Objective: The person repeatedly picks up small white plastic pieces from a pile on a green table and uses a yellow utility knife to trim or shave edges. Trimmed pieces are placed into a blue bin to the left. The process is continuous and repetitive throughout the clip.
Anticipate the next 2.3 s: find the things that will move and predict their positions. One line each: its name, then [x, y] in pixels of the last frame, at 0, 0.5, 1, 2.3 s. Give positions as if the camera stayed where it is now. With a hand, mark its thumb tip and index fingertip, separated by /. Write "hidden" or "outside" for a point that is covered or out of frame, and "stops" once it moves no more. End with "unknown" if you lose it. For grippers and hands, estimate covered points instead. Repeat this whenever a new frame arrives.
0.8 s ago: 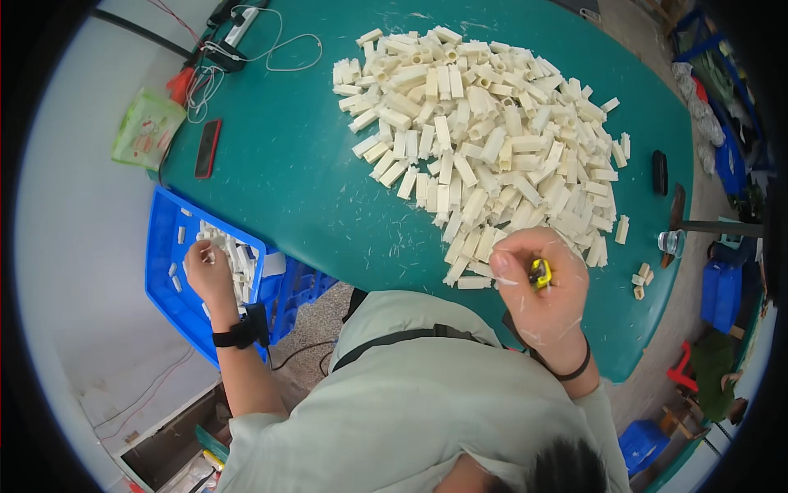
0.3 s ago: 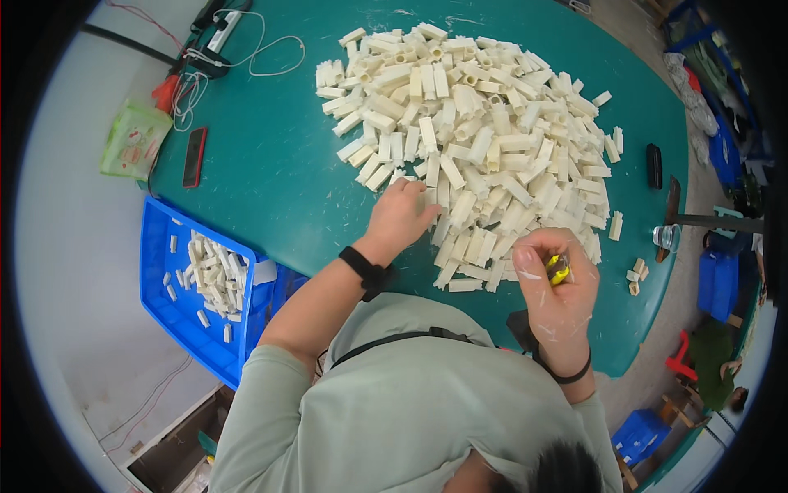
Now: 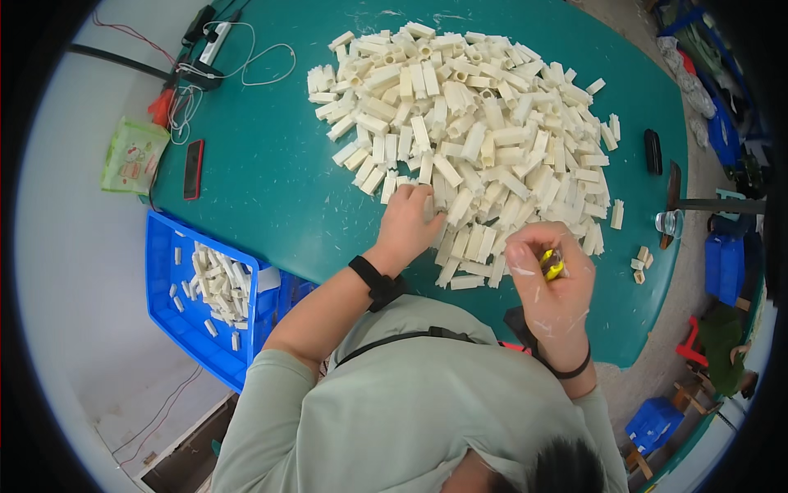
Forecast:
yellow utility knife: [552, 263] [555, 273] [519, 283] [487, 298]
white plastic piece: hidden [466, 205] [437, 248] [401, 333]
left hand: [441, 215]/[433, 193] [465, 216]/[466, 194] [429, 272]/[448, 228] [422, 368]/[416, 325]
right hand: [508, 250]/[515, 244] [515, 257]/[520, 250] [470, 281]/[483, 258] [450, 301]/[484, 282]

